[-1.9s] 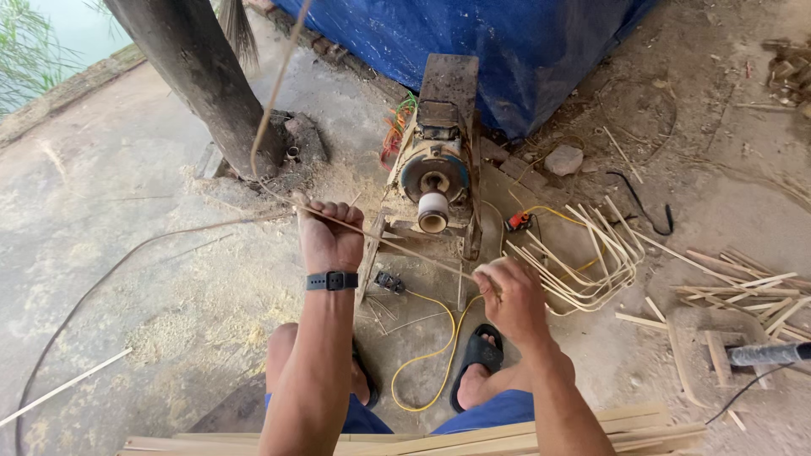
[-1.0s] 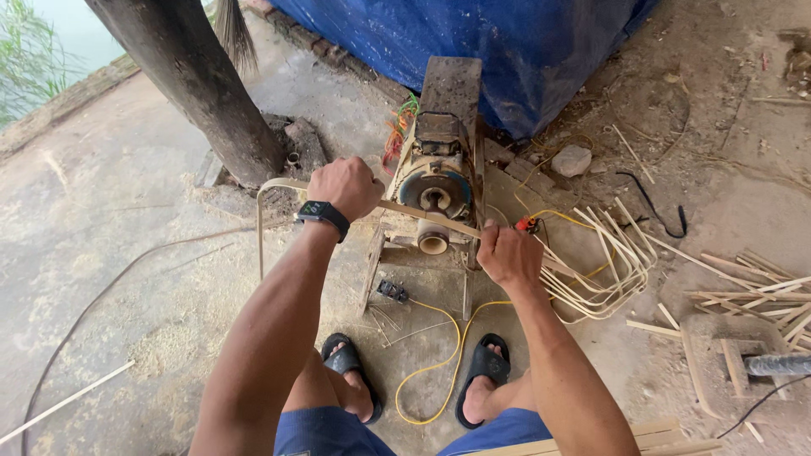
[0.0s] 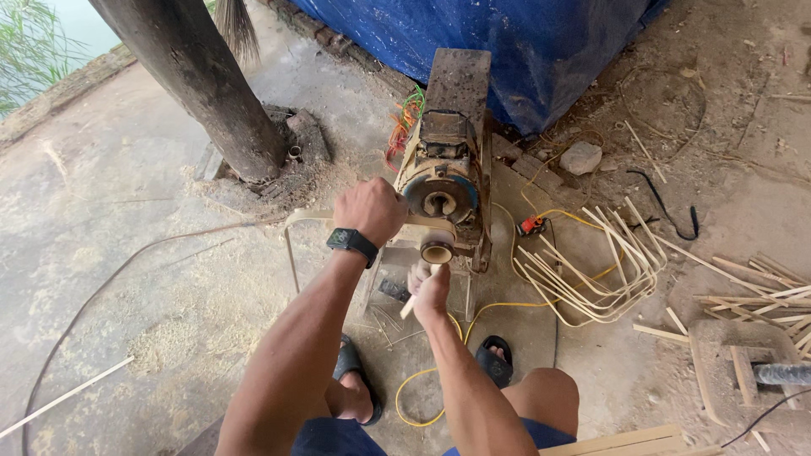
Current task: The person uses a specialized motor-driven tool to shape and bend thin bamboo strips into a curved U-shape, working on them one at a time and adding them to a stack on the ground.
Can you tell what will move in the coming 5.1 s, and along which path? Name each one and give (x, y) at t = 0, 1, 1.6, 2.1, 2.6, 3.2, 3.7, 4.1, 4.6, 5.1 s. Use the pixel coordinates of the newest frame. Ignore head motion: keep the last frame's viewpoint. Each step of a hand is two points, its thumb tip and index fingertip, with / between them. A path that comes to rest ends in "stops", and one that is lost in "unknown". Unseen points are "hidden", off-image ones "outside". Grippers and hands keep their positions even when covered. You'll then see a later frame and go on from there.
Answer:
thin bamboo strip: (345, 217) (401, 311) (654, 239) hidden hidden hidden hidden hidden hidden hidden
thin bamboo strip: hidden hidden hidden hidden outside (412, 435) (337, 300) (323, 191) (320, 181) (312, 183)
bundle of straight bamboo strips: (621, 445) (621, 445) (621, 445) outside outside outside stops
left hand: (395, 198)/(386, 208) (403, 255)/(413, 269) (453, 418)/(441, 392) outside outside (382, 438)/(375, 439) (411, 282)/(379, 305) (407, 186)/(380, 207) (389, 179)/(379, 196) (406, 181)/(391, 201)
right hand: (436, 257)/(428, 278) (458, 288)/(438, 300) (638, 347)/(632, 347) (529, 427)/(536, 416) outside outside/(530, 448) (511, 301)/(522, 320) (512, 226)/(514, 251) (499, 233)/(496, 261) (475, 251)/(466, 274)

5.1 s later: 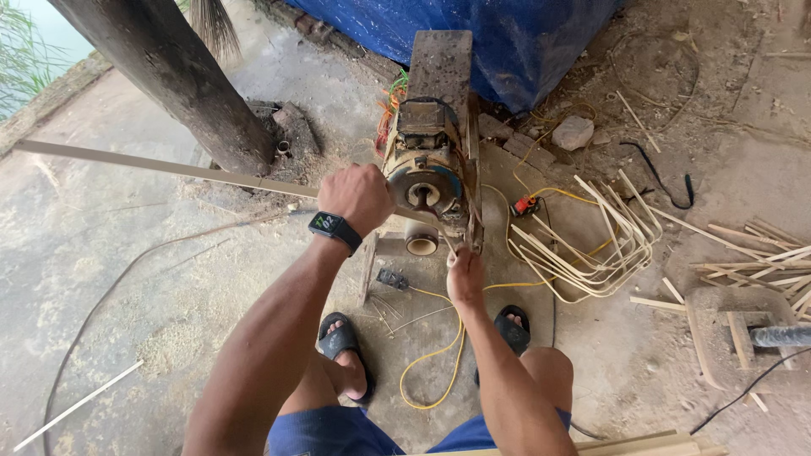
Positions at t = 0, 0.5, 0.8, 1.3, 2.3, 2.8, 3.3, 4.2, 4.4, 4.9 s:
thin bamboo strip: (289, 189) (292, 195) (305, 224) (341, 276) (391, 213) (317, 234) (360, 201) (332, 202) (334, 206) (340, 243)
left hand: (382, 180)/(369, 202) (392, 183)/(376, 207) (379, 197)/(374, 222) (385, 215)/(390, 237) (312, 238)/(322, 265) (248, 230)/(266, 229) (352, 180)/(335, 201) (348, 185)/(342, 199) (356, 189)/(348, 199) (368, 210)/(369, 223)
right hand: (462, 245)/(454, 268) (435, 260)/(426, 270) (438, 258)/(428, 266) (444, 254)/(432, 264) (512, 249)/(504, 238) (455, 280)/(462, 288) (474, 215)/(489, 253) (452, 244)/(448, 267) (437, 253)/(431, 271) (428, 252)/(424, 275)

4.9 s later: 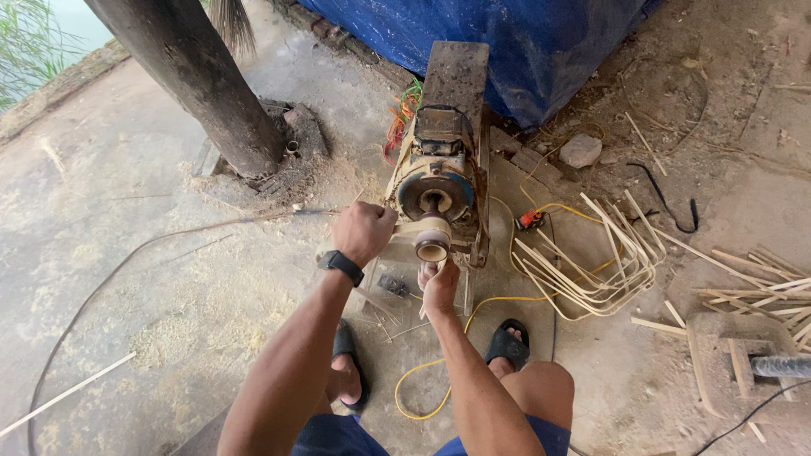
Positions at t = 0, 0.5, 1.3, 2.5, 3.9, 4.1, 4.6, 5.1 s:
thin bamboo strip: (355, 241) (381, 277) (501, 263) (635, 312) stops
thin tan bamboo strip: hidden hidden hidden (330, 380) (293, 199) (298, 207) (326, 255) (388, 309)
left hand: (389, 210)/(388, 222) (399, 232)/(405, 250) (472, 280)/(461, 295) (395, 407)/(395, 397) (361, 188)/(355, 204) (365, 191)/(359, 211) (382, 214)/(384, 230) (399, 258)/(407, 274)
right hand: (442, 255)/(437, 277) (449, 254)/(437, 266) (573, 307)/(571, 298) (505, 408)/(535, 412) (472, 236)/(466, 267) (451, 256)/(441, 254) (436, 247)/(431, 268) (453, 266)/(433, 263)

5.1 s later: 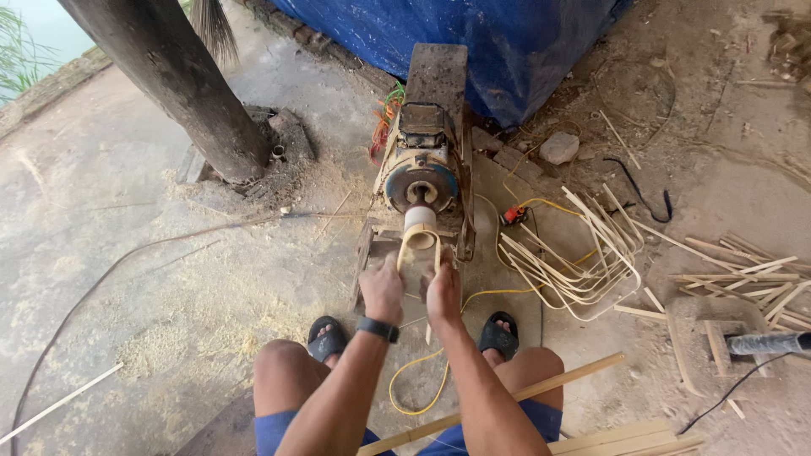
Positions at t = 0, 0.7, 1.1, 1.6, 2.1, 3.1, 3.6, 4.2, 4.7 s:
thin tan bamboo strip: (385, 304) (333, 218) (360, 196) (356, 193) (350, 194) (360, 256) (394, 298) (536, 268) (620, 268)
left hand: (394, 254)/(402, 269) (340, 240)/(344, 236) (387, 185)/(368, 184) (360, 173)/(350, 190) (366, 174)/(358, 194) (386, 212)/(388, 237) (395, 253)/(408, 271) (486, 303)/(467, 280) (437, 426)/(434, 438)
right hand: (446, 260)/(427, 258) (447, 318)/(458, 273) (487, 226)/(497, 255) (470, 212)/(474, 241) (462, 229)/(459, 255) (435, 242)/(429, 263) (450, 262)/(435, 266) (611, 304)/(613, 303) (656, 315)/(647, 317)

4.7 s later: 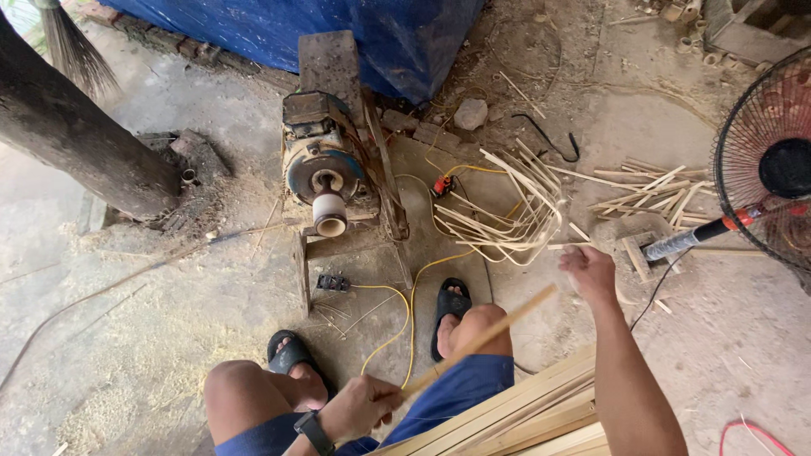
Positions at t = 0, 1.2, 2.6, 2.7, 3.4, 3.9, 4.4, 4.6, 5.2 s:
thin tan bamboo strip: (399, 395) (185, 216) (265, 276) (275, 289) (343, 225) (253, 226) (272, 202) (260, 202) (254, 211)
left hand: (400, 404)/(400, 415) (267, 193)/(258, 211) (308, 221)/(315, 235) (312, 222)/(321, 241) (298, 256)/(307, 266) (225, 206)/(241, 222) (276, 179)/(260, 200) (265, 179)/(257, 197) (274, 187)/(272, 197)
right hand: (576, 249)/(570, 253) (383, 194)/(404, 224) (372, 228)/(364, 248) (371, 227)/(362, 247) (401, 225)/(392, 230) (383, 251)/(407, 249) (400, 193)/(418, 225) (400, 198)/(414, 228) (390, 228)/(387, 244)

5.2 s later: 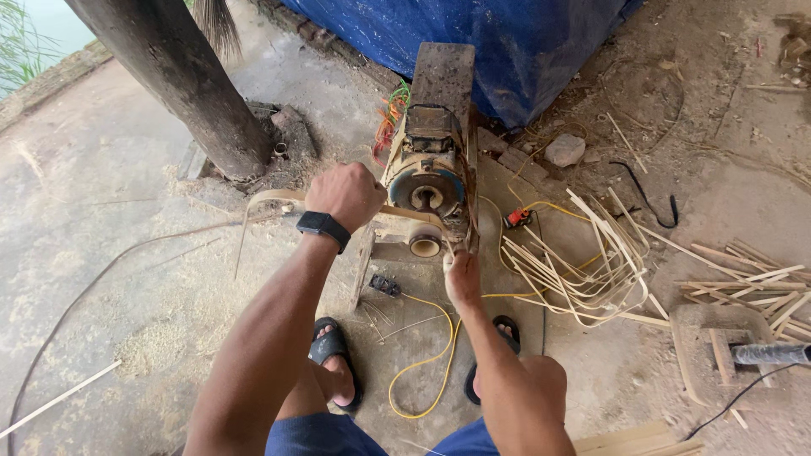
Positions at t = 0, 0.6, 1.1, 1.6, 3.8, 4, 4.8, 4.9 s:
thin tan bamboo strip: (345, 204) (354, 246) (385, 292) (498, 288) hidden hidden hidden hidden
thin tan bamboo strip: hidden hidden hidden hidden (478, 450) (423, 383) (304, 186) (305, 183)
left hand: (370, 186)/(365, 195) (383, 212)/(383, 231) (394, 242)/(402, 255) (466, 281)/(472, 294) (425, 402)/(409, 404) (384, 380)/(371, 379) (370, 186)/(357, 199) (368, 183)/(355, 196)
right hand: (460, 249)/(453, 264) (424, 258)/(426, 277) (439, 271)/(428, 280) (546, 293)/(546, 293) outside/(548, 444) (534, 405)/(538, 400) (480, 222)/(483, 255) (480, 223)/(480, 255)

